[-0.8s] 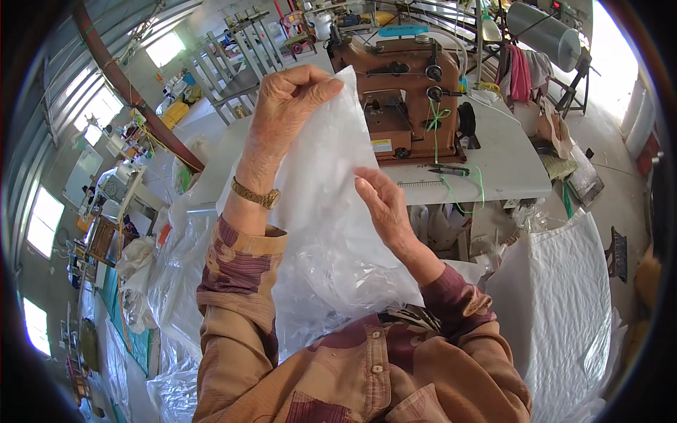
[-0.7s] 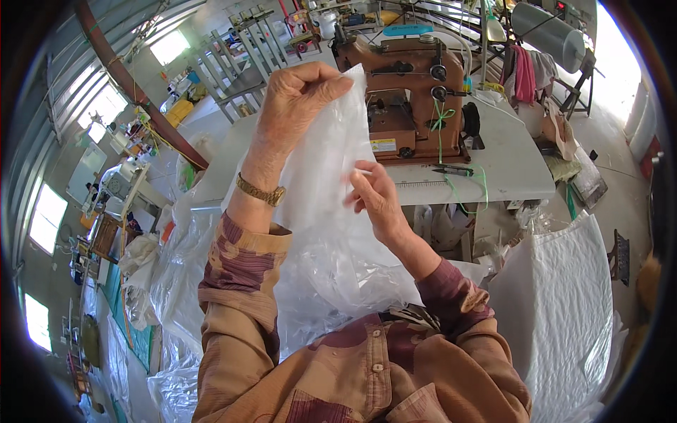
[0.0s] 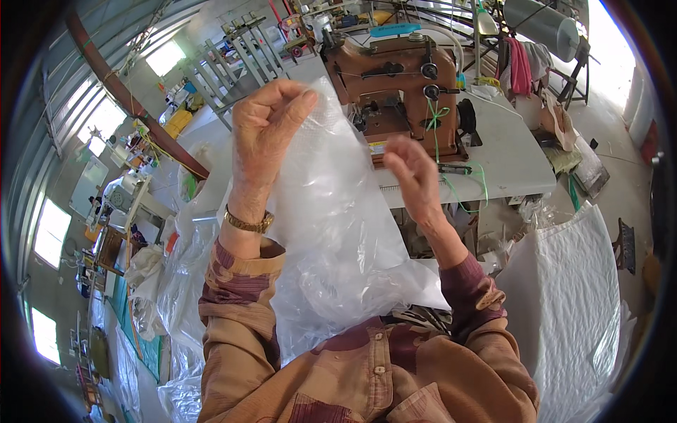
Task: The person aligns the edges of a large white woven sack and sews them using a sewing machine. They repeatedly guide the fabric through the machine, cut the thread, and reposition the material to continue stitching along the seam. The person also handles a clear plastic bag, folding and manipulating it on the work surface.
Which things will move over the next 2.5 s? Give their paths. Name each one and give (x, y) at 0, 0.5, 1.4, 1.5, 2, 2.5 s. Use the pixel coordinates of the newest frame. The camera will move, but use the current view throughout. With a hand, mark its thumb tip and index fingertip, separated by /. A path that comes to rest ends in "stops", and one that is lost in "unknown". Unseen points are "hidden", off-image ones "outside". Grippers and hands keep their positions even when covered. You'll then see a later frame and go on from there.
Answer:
white sack with clear plastic liner: (333, 222) (343, 232) (341, 239) (343, 237) (346, 233) (346, 226)
left hand: (312, 97)/(311, 99) (336, 113)/(330, 117) (364, 127)/(361, 143) (367, 126)/(364, 142) (359, 127)/(350, 133) (357, 132)/(355, 132)
right hand: (385, 159)/(388, 144) (344, 155)/(355, 156) (370, 174)/(368, 135) (372, 174)/(371, 137) (374, 173)/(371, 168) (369, 150)/(359, 137)

